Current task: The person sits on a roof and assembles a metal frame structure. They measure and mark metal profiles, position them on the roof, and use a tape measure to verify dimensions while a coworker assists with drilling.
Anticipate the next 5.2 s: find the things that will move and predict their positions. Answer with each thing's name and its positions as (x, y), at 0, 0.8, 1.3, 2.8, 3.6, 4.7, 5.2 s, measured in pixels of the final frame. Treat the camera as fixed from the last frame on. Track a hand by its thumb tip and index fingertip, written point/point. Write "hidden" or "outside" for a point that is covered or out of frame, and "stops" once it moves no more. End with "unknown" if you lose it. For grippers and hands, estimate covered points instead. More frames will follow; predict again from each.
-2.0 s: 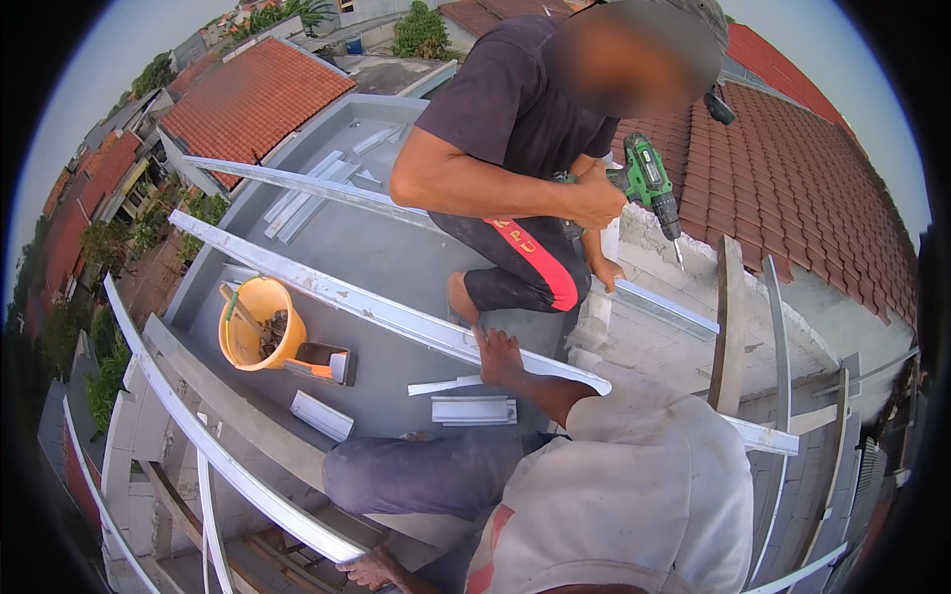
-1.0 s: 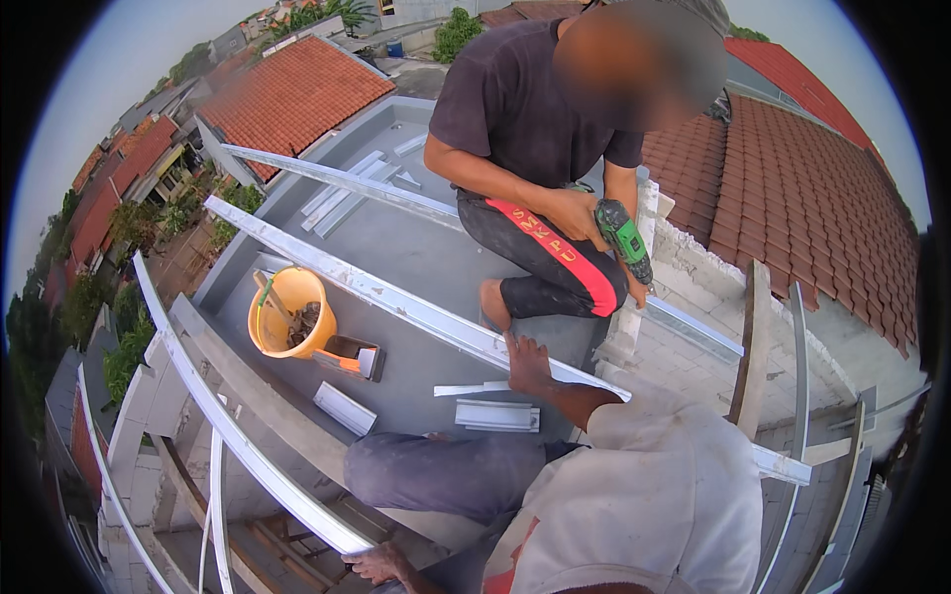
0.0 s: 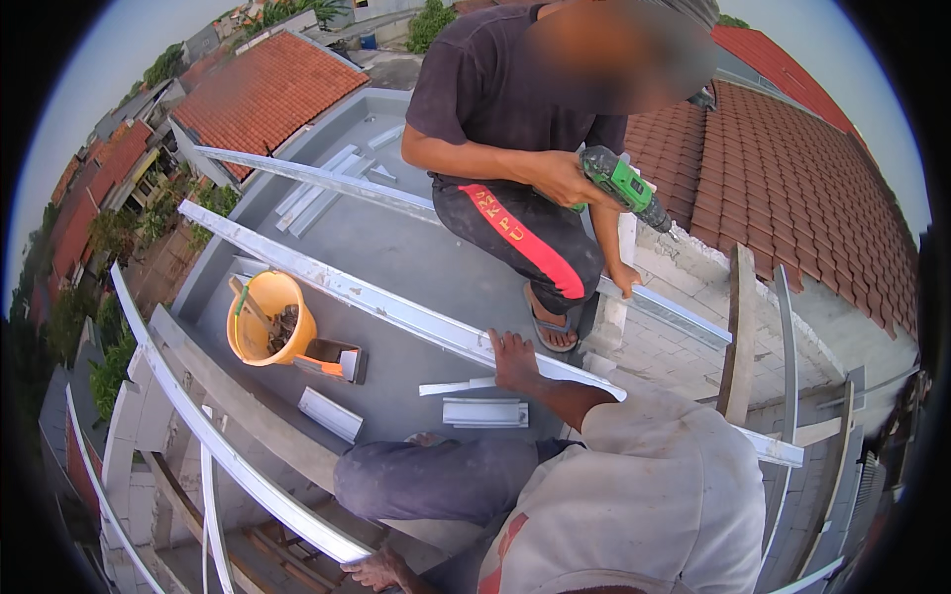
left hand: (381, 538)/(339, 570) (375, 558)/(338, 568) (374, 559)/(338, 570) (387, 561)/(347, 571) (385, 542)/(348, 557) stops
right hand: (504, 371)/(495, 329) (505, 371)/(495, 331) (504, 375)/(494, 332) (511, 369)/(499, 325) (507, 337)/(499, 308) (508, 342)/(500, 304) (517, 342)/(506, 308)

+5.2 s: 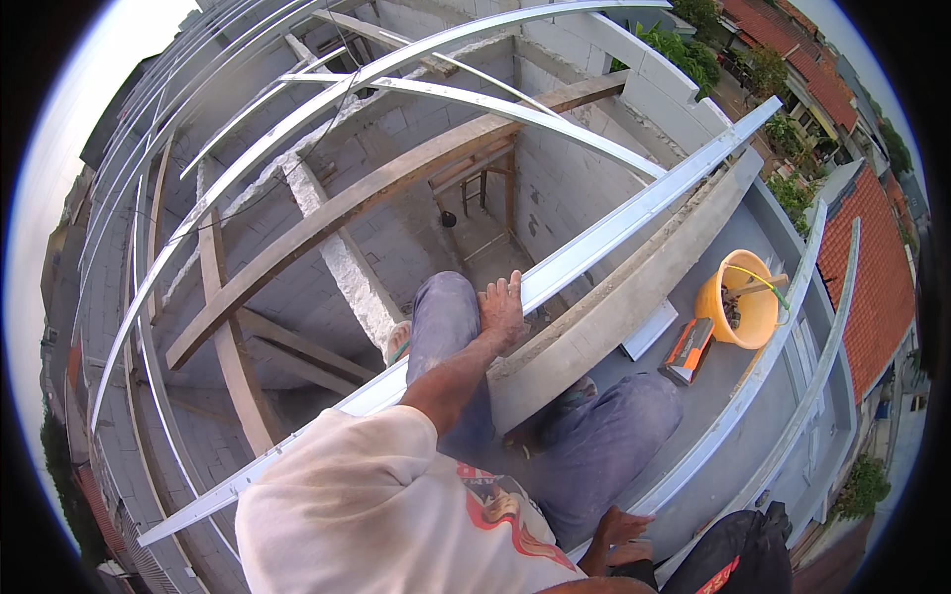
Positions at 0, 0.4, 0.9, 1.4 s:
left hand: (512, 318)/(512, 270) (502, 311)/(504, 265) (497, 301)/(497, 254) (495, 290)/(491, 246)
right hand: (619, 514)/(653, 518) (612, 507)/(653, 513) (608, 501)/(648, 506) (609, 496)/(645, 504)

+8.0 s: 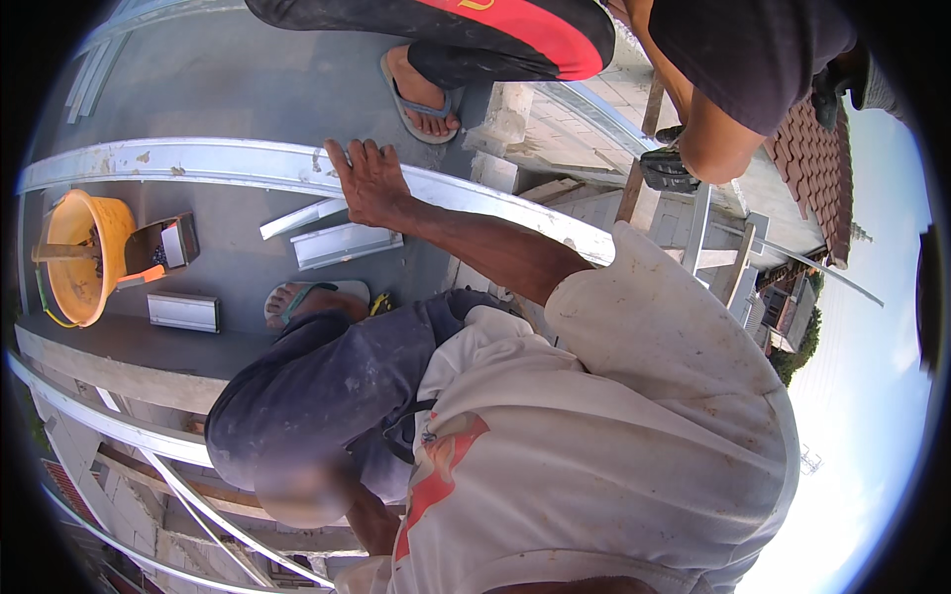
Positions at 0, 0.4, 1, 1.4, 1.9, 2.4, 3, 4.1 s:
right hand: (357, 195)/(334, 143) (357, 202)/(335, 142) (355, 202)/(334, 142) (363, 189)/(338, 137) (366, 173)/(339, 126) (361, 188)/(338, 133) (362, 181)/(337, 131) (360, 182)/(341, 124)

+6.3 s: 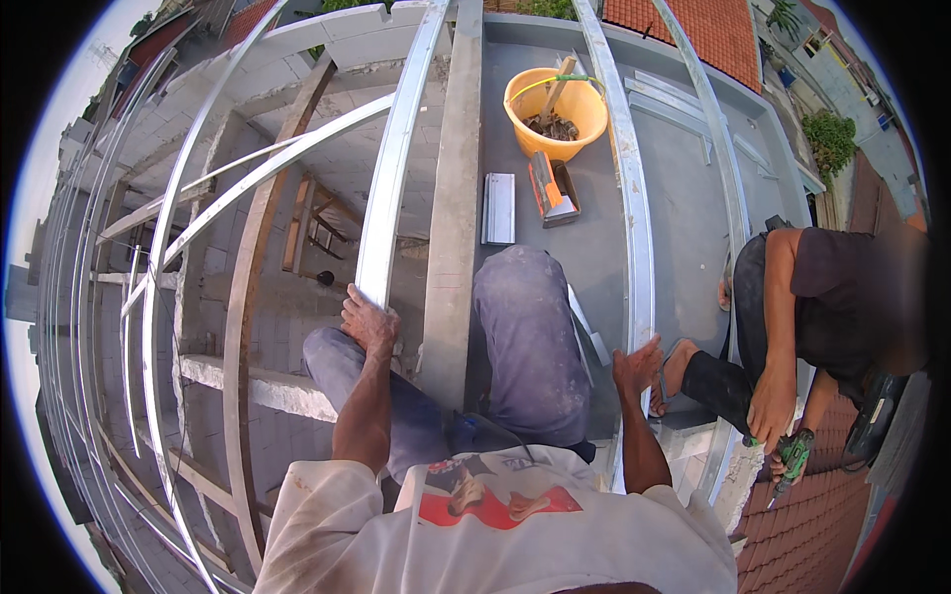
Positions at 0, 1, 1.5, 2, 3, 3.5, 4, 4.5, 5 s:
right hand: (617, 351)/(657, 334) (613, 352)/(656, 334) (611, 348)/(654, 332) (641, 346)/(660, 340) (651, 361)/(648, 367) (623, 308)/(624, 306) (621, 296)/(621, 296) (619, 286)/(622, 286) (552, 152)/(549, 138)

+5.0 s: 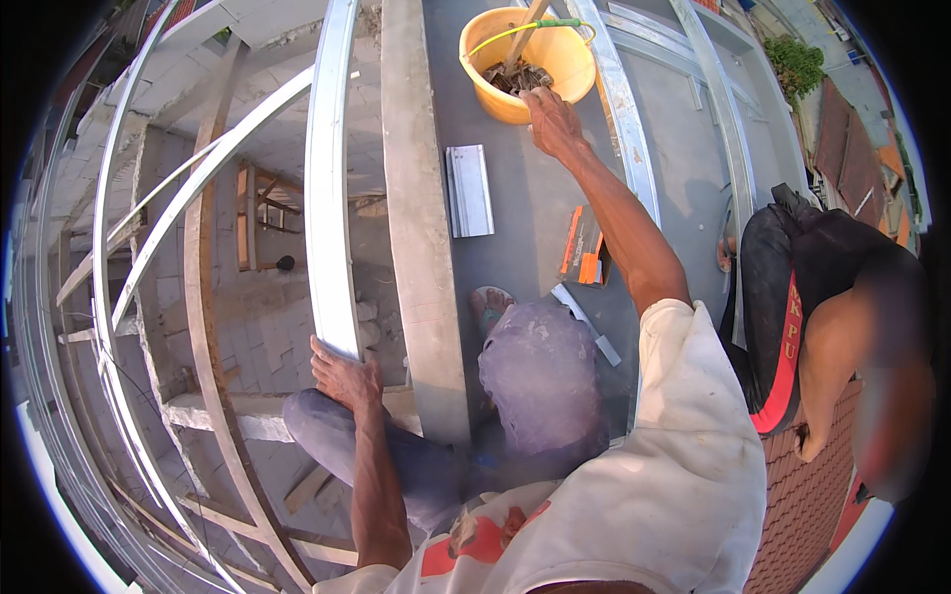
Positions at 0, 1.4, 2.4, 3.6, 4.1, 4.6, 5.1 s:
yellow plastic bucket with tools: (528, 64) (538, 127) stops
black cigarette pack: hidden hidden (523, 261) (543, 247) (363, 357) (395, 440) (354, 446)
left hand: (362, 353)/(310, 339) (362, 356)/(309, 344) (465, 305)/(472, 289) outside/(390, 423) (413, 413)/(385, 331) (407, 460)/(388, 415) (368, 458)/(352, 420)
right hand: (530, 115)/(525, 97) (518, 145)/(528, 133) (528, 260)/(531, 252) (561, 256)/(557, 242) (420, 372)/(391, 304) (362, 461)/(347, 427) (372, 459)/(360, 427)

